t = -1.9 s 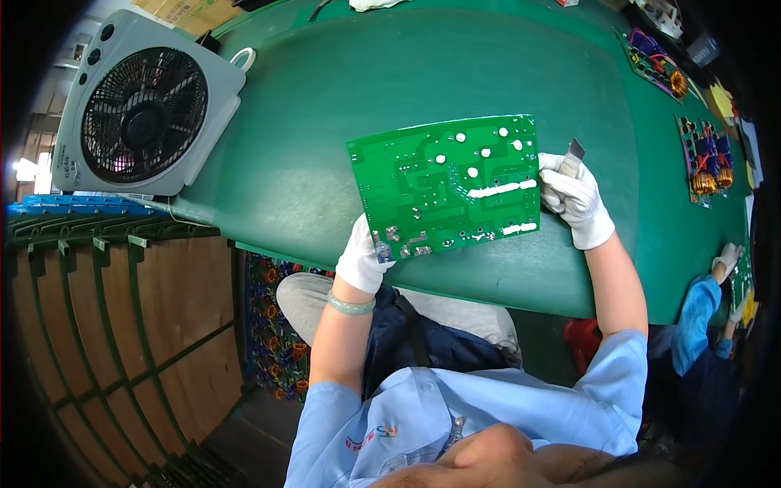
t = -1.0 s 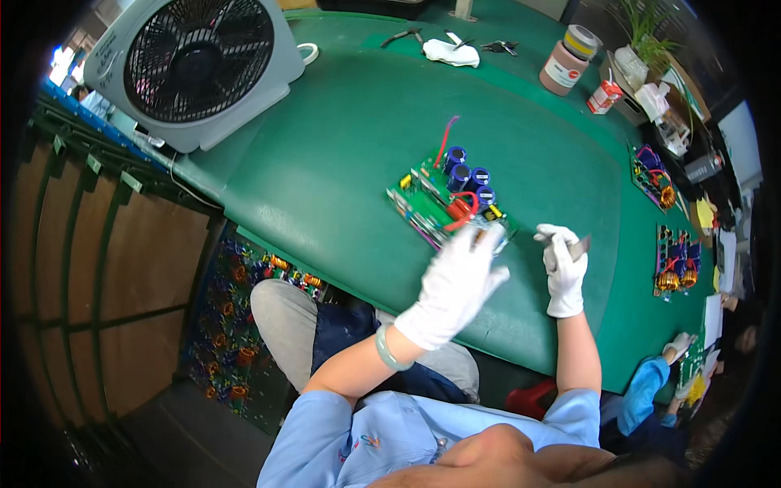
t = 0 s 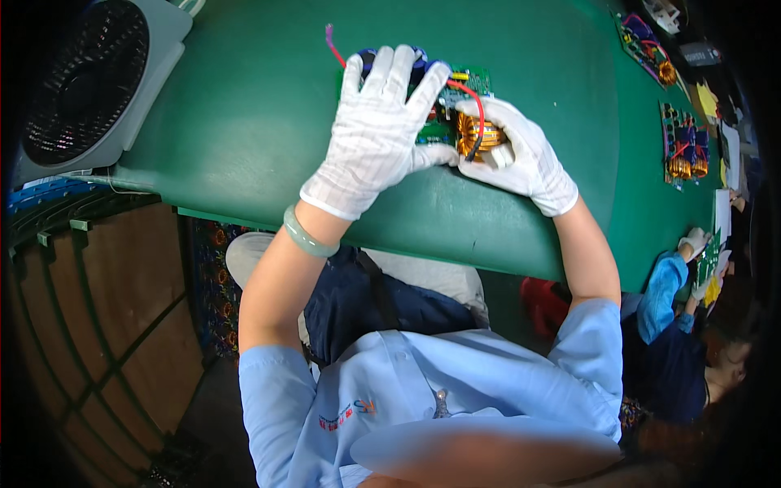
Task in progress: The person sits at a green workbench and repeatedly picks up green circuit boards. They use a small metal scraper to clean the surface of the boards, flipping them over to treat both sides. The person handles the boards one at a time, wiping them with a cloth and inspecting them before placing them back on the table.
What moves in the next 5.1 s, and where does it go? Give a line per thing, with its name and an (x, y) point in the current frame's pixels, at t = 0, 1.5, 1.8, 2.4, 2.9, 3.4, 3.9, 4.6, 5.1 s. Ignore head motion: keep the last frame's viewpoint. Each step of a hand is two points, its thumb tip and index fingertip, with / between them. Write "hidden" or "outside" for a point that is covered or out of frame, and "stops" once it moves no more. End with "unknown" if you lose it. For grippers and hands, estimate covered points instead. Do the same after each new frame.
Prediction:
green circuit board with copper coil and blue capacitors: (430, 116) (454, 135) (450, 136) (450, 137) (451, 135) (476, 100) (475, 106) (411, 122) (314, 119)
small metal scraper: (500, 156) (561, 132) (559, 131) (556, 126) (556, 128) (577, 114) (572, 129) (563, 139) (517, 145)
left hand: (441, 155)/(445, 67) (326, 142)/(338, 123) (351, 157)/(367, 140) (341, 155)/(363, 141) (329, 148)/(351, 135) (326, 162)/(348, 150) (328, 167)/(349, 157) (440, 196)/(435, 152) (328, 174)/(306, 131)
right hand: (467, 164)/(466, 109) (517, 152)/(515, 90) (513, 152)/(512, 88) (512, 145)/(505, 86) (510, 141)/(507, 83) (536, 119)/(541, 72) (527, 134)/(536, 82) (528, 123)/(509, 110) (488, 132)/(478, 122)

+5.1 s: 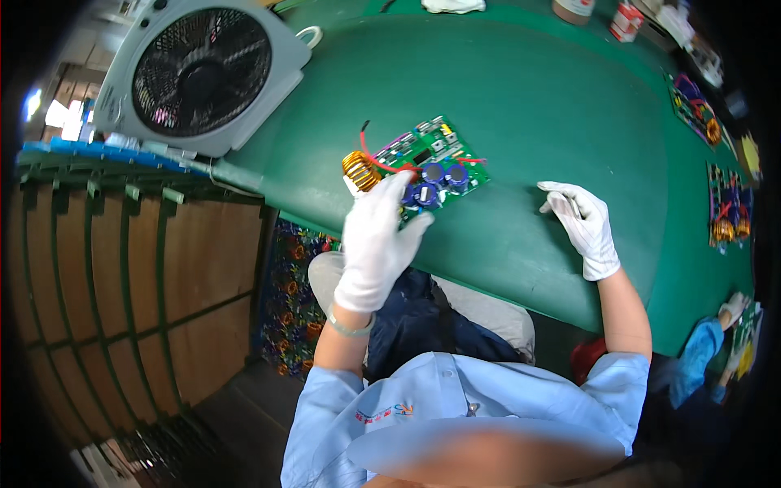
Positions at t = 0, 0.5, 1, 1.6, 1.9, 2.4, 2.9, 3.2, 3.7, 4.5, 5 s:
green circuit board with copper coil and blue capacitors: (417, 168) (411, 172) (386, 173) (405, 192) (411, 187) (426, 194) stops
small metal scraper: (575, 209) hidden hidden (557, 200) (554, 203) (482, 203) (506, 178) (533, 177) (572, 177) (557, 177) (551, 177)
left hand: (422, 215)/(412, 177) (411, 203)/(403, 198) (399, 221)/(379, 199) (363, 225)/(365, 192) (376, 219)/(384, 194) (404, 230)/(408, 209) (405, 232)/(408, 207) (339, 202)/(347, 192) (348, 205)/(357, 198) (345, 212)/(354, 204) (345, 214)/(354, 205)
right hand: (552, 197)/(546, 187) (554, 181)/(550, 170) (549, 179)/(548, 169) (542, 193)/(539, 183) (538, 199)/(537, 180) (487, 217)/(490, 197) (510, 193)/(507, 161) (546, 170)/(557, 142) (549, 174)/(559, 175) (537, 180)/(547, 165) (533, 183)/(547, 169)

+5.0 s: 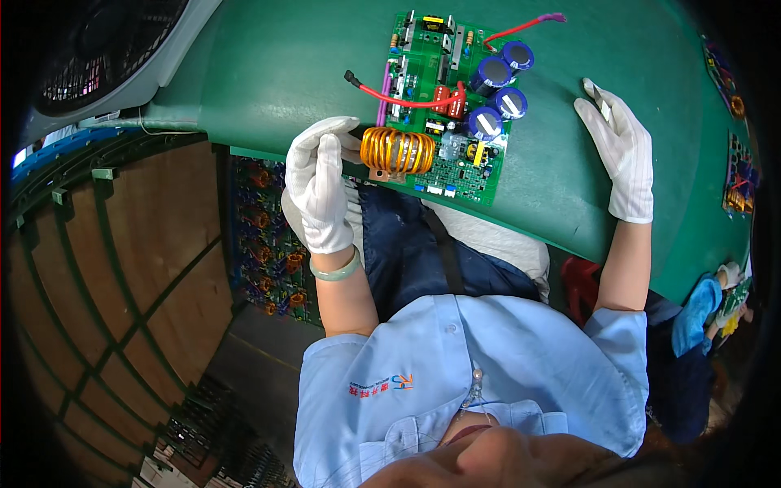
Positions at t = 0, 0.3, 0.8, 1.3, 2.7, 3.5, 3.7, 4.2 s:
green circuit board with copper coil and blue capacitors: (444, 110) (444, 110) (445, 108) (440, 105) (427, 159) (435, 159) (428, 159) (287, 296)
small metal scraper: (600, 101) (600, 101) (586, 92) (580, 86) (593, 90) (602, 84) (618, 90) hidden
left hand: (328, 137)/(338, 122) (331, 133)/(340, 119) (400, 147)/(397, 118) (431, 155)/(415, 121) (389, 217)/(398, 193) (420, 216)/(414, 192) (413, 214)/(396, 193) (295, 275)/(285, 278)
right hand: (581, 104)/(594, 89) (581, 103)/(593, 90) (573, 98)/(585, 90) (571, 96)/(584, 88) (575, 91)/(585, 80) (583, 88)/(590, 78) (603, 87)/(604, 76) (632, 81)/(633, 70)

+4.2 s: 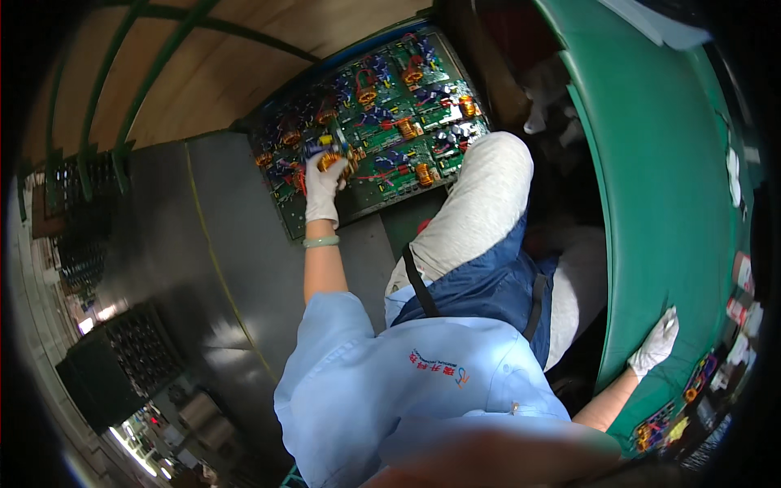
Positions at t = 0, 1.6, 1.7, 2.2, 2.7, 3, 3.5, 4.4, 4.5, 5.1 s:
green circuit board with copper coil and blue capacitors: (315, 165) (353, 196) (353, 196) (353, 196) (353, 196) (353, 196) (354, 196) (349, 188) (349, 188) hidden
left hand: (344, 159)/(330, 152) (397, 198)/(380, 188) (431, 195)/(420, 178) (443, 183)/(426, 172) (441, 182)/(425, 171) (393, 202)/(383, 196) (383, 205)/(368, 195) (382, 193)/(366, 187) (382, 193)/(372, 184) (461, 78)/(435, 59)
right hand: (668, 313)/(674, 309) (686, 326)/(690, 326) (686, 325)/(690, 324) (678, 332)/(683, 331) (678, 332)/(683, 329) (677, 333)/(683, 328) (682, 328)/(687, 325) (673, 331)/(677, 329) (665, 322)/(670, 316) (649, 395)/(652, 396)

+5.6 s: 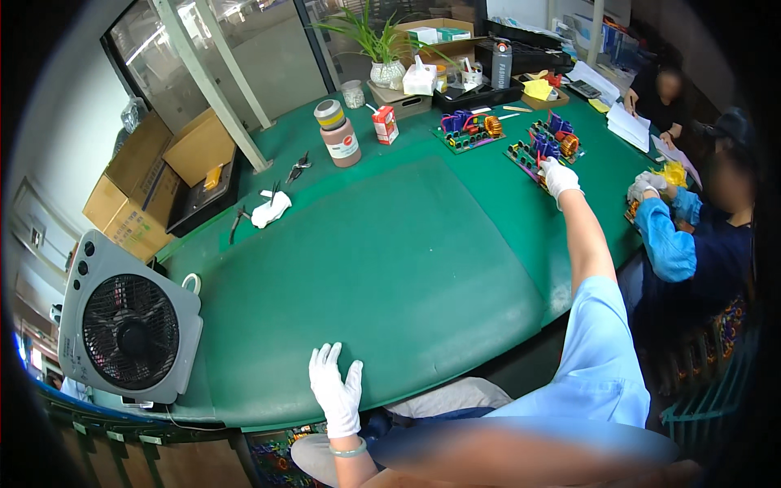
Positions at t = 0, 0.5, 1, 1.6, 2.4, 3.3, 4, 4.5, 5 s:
small metal scraper: hidden hidden (314, 316) (346, 324) (382, 331) hidden (380, 326) (384, 331) hidden
green circuit board with copper coil and blue capacitors: (535, 161) (534, 176) (366, 346) (359, 349) (365, 351) (364, 346) (364, 345) (365, 343) (367, 350)
left hand: (357, 365)/(339, 348) (357, 364)/(339, 348) (280, 385)/(275, 368) (301, 378)/(290, 364) (328, 353)/(311, 333) (327, 353)/(312, 333) (327, 351)/(310, 332) stops
right hand: (543, 167)/(546, 165) (532, 179)/(539, 178) (323, 337)/(328, 312) (370, 291)/(366, 279) (386, 343)/(397, 331) (386, 344)/(402, 331) (386, 343)/(400, 330) (387, 340)/(397, 329) (364, 352)/(370, 342)

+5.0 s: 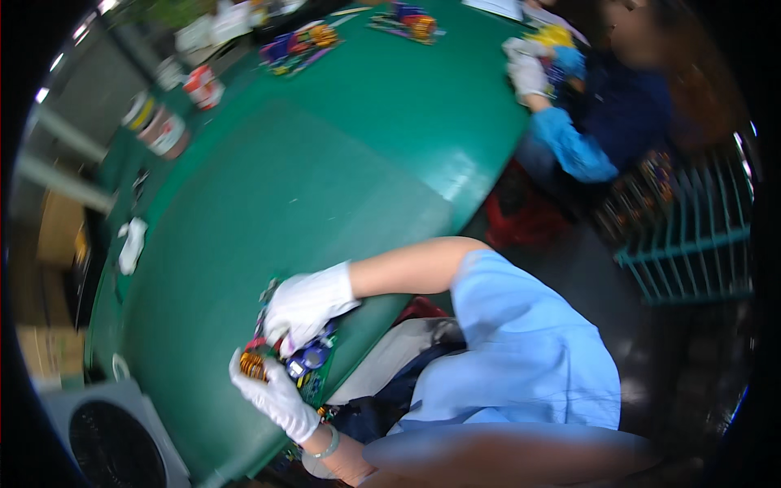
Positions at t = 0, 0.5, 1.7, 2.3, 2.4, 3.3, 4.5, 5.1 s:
small metal scraper: hidden hidden (307, 289) (300, 281) (290, 237) (292, 324) (321, 282) (318, 274)
green circuit board with copper coil and blue capacitors: (293, 344) (287, 349) (287, 347) (288, 349) (296, 346) (342, 356) (343, 354) (348, 348)
left hand: (263, 360)/(238, 353) (256, 372)/(224, 367) (267, 367)/(237, 364) (283, 367)/(236, 360) (285, 369)/(242, 360) (313, 365)/(279, 346) (315, 366)/(278, 346) (313, 365)/(281, 339)
right hand: (290, 355)/(290, 338) (282, 349)/(284, 335) (309, 313)/(301, 324) (312, 296)/(290, 299) (285, 267)/(263, 269) (298, 330)/(304, 307) (327, 296)/(337, 270) (319, 284)/(338, 258)

